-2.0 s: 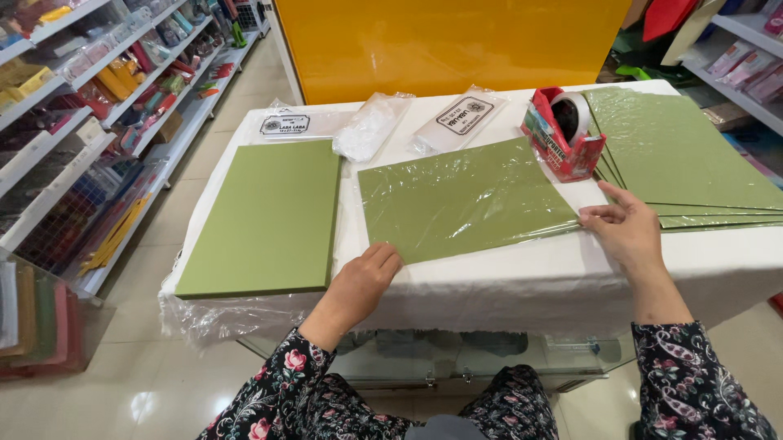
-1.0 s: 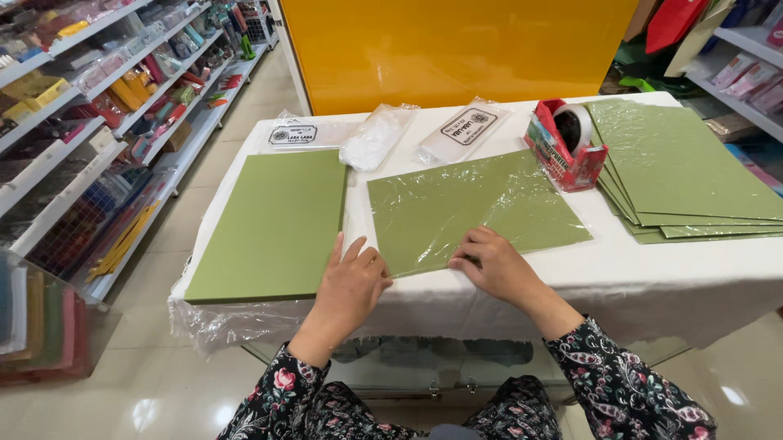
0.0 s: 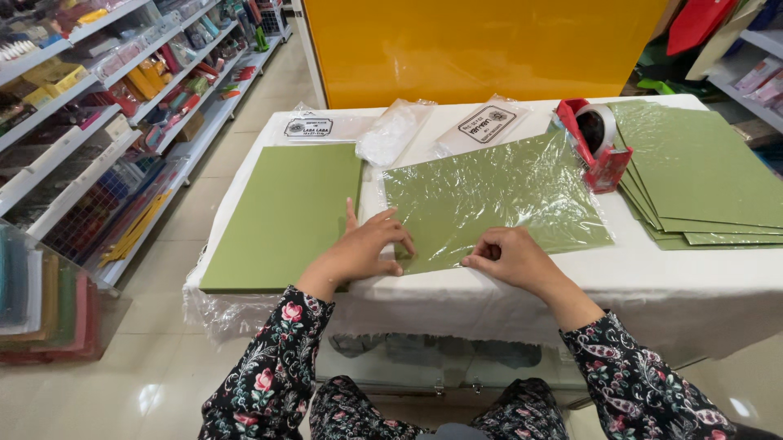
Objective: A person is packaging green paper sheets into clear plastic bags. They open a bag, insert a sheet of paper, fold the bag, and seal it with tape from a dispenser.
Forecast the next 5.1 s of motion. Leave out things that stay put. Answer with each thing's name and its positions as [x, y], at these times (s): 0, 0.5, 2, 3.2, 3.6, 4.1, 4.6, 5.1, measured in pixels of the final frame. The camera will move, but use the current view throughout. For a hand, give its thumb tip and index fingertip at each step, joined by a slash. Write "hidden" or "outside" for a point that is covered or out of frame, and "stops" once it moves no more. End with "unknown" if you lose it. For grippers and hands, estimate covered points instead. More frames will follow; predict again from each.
left hand: [402, 277]/[409, 257] [398, 278]/[421, 273] [401, 277]/[419, 275] [403, 276]/[413, 230] [401, 276]/[414, 222] [398, 267]/[424, 232] [482, 270]/[466, 257] [483, 263]/[478, 240]
right hand: [468, 264]/[475, 261] [473, 251]/[475, 242] [624, 156]/[620, 168] [427, 258]/[400, 216] [428, 267]/[400, 220] [493, 262]/[495, 247] [512, 259]/[524, 258] [531, 233]/[536, 216]

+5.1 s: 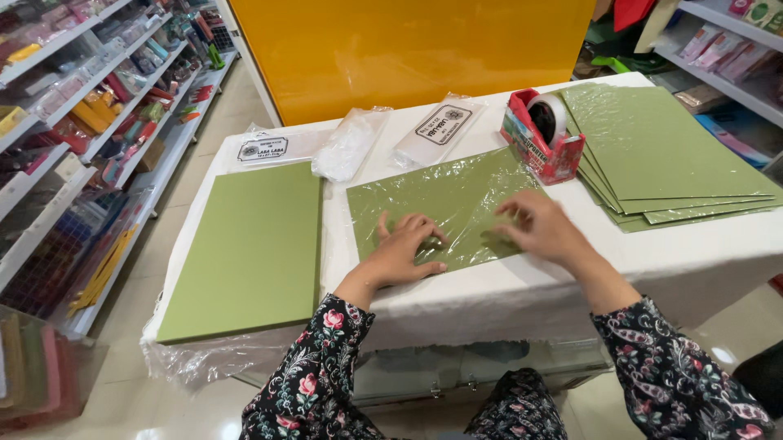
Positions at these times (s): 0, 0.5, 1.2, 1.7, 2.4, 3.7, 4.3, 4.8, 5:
left hand: [451, 269]/[445, 245] [447, 269]/[442, 220] [447, 270]/[441, 217] [449, 272]/[442, 220] [443, 269]/[437, 220] [433, 261]/[447, 230] [502, 246]/[481, 205] [502, 256]/[478, 201] [503, 256]/[479, 200]
right hand: [496, 231]/[499, 214] [572, 130]/[573, 139] [579, 144]/[580, 149] [583, 162]/[582, 165] [457, 258]/[430, 216] [526, 246]/[544, 243] [530, 248]/[539, 226] [574, 121]/[576, 140] [569, 125]/[570, 139]

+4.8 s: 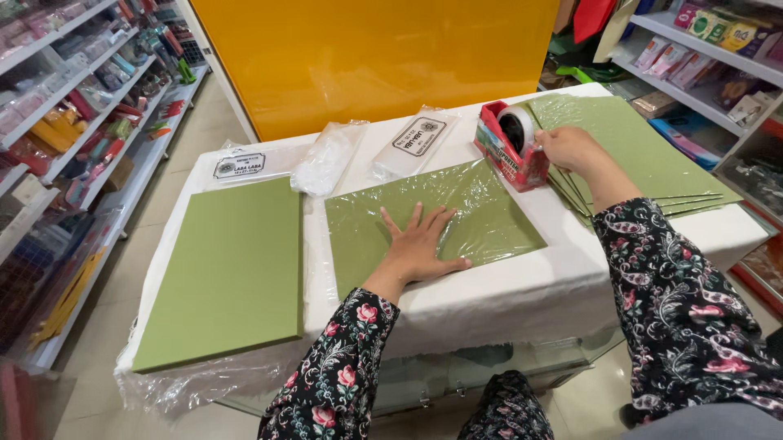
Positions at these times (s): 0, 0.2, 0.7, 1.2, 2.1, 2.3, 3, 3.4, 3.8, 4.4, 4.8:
green paper sheet in clear plastic bag: [428, 221] [431, 222] [431, 224] [430, 224] [431, 224] [431, 224] [431, 228] [428, 253] [431, 264] [435, 264] [427, 272]
left hand: [479, 264]/[454, 211] [480, 264]/[455, 210] [481, 266]/[453, 211] [481, 266]/[453, 211] [480, 265]/[452, 211] [478, 266]/[453, 211] [465, 229]/[448, 207] [429, 259]/[423, 229] [415, 304]/[408, 271] [413, 308]/[408, 273] [407, 313]/[412, 277]
right hand: [540, 132]/[543, 150] [535, 136]/[537, 149] [547, 146]/[548, 156] [534, 174]/[536, 170] [486, 257]/[459, 212] [485, 258]/[460, 219] [471, 251]/[478, 212] [488, 249]/[470, 234] [487, 227]/[492, 196] [488, 204]/[498, 185] [462, 199]/[475, 178]

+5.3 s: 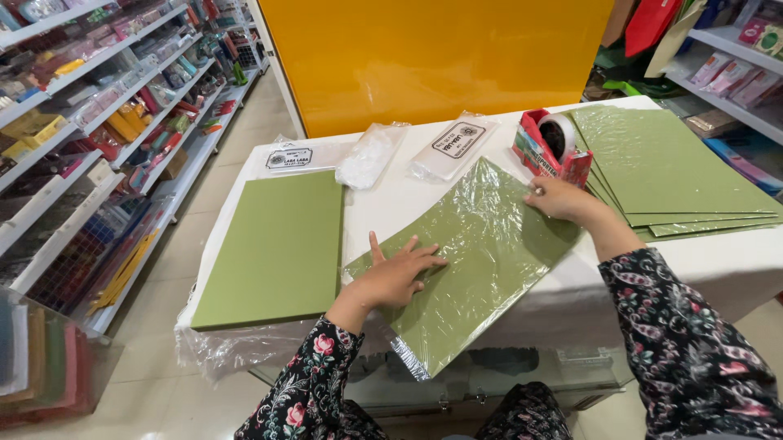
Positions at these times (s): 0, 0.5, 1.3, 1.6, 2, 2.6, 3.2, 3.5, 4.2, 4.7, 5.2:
green paper sheet in clear plastic bag: [465, 255] [468, 208] [471, 204] [459, 197] [471, 200] [467, 200] [461, 201] stops
left hand: [422, 286]/[443, 262] [476, 287]/[470, 247] [483, 277]/[492, 267] [450, 267]/[457, 268] [441, 275]/[451, 269] [441, 282]/[437, 281] [445, 287]/[442, 284] [445, 288]/[442, 286] [443, 288]/[443, 288] [438, 280]/[441, 272] [445, 289]/[442, 256]
right hand: [525, 202]/[528, 202] [555, 198]/[560, 205] [532, 245]/[528, 245] [531, 247]/[548, 242] [472, 282]/[466, 261] [461, 275]/[462, 274] [459, 273]/[461, 276] [450, 289]/[449, 280] [450, 285]/[452, 286] stops

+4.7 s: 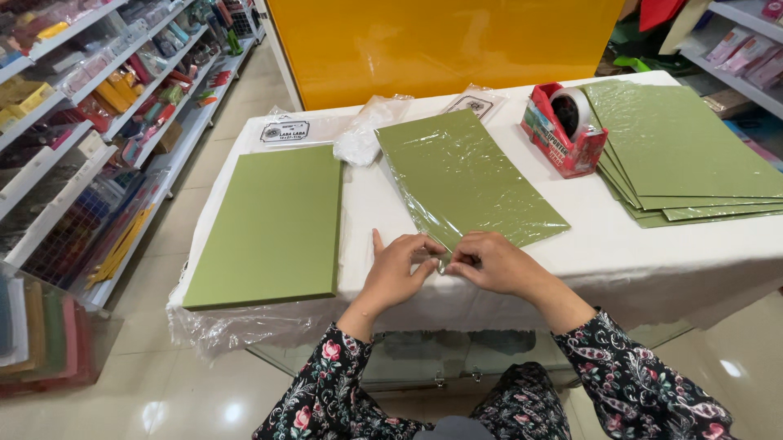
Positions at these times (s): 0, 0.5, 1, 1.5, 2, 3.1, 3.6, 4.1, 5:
left hand: [437, 263]/[441, 255] [445, 272]/[442, 238] [438, 274]/[424, 212] stops
right hand: [450, 270]/[454, 269] [448, 272]/[455, 268] [561, 149]/[559, 146] [592, 118]/[601, 142] [599, 125]/[602, 134] [488, 223]/[481, 220] [441, 265]/[425, 255] [440, 270]/[418, 258] [458, 232]/[439, 197]

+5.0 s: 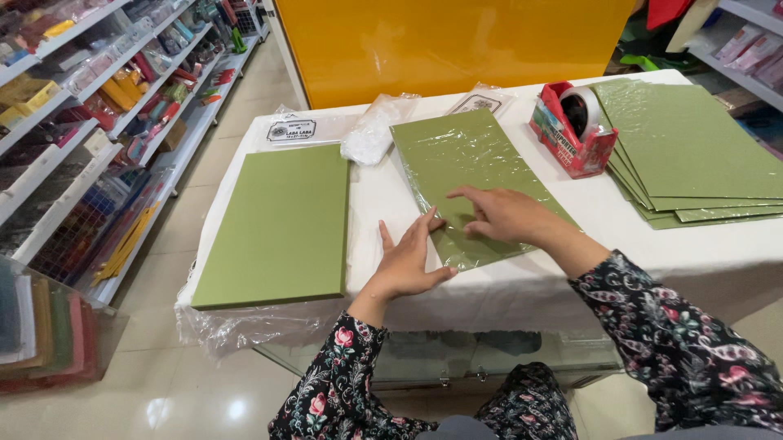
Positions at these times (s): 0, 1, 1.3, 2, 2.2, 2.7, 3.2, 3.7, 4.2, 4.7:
left hand: [453, 274]/[433, 209] [487, 261]/[473, 258] [488, 260]/[490, 234] [488, 265]/[478, 260] [488, 259]/[476, 258] [485, 260]/[474, 252] [486, 258]/[479, 258] [483, 259]/[474, 260] [485, 255]/[474, 261] [490, 262]/[481, 258]
right hand: [468, 231]/[448, 196] [506, 254]/[521, 251] [506, 251]/[517, 246] [511, 251]/[526, 249] [509, 249]/[528, 250] [509, 253]/[530, 249] [509, 255]/[521, 250] [510, 249]/[530, 253] [507, 250]/[523, 250] [509, 256]/[519, 251]

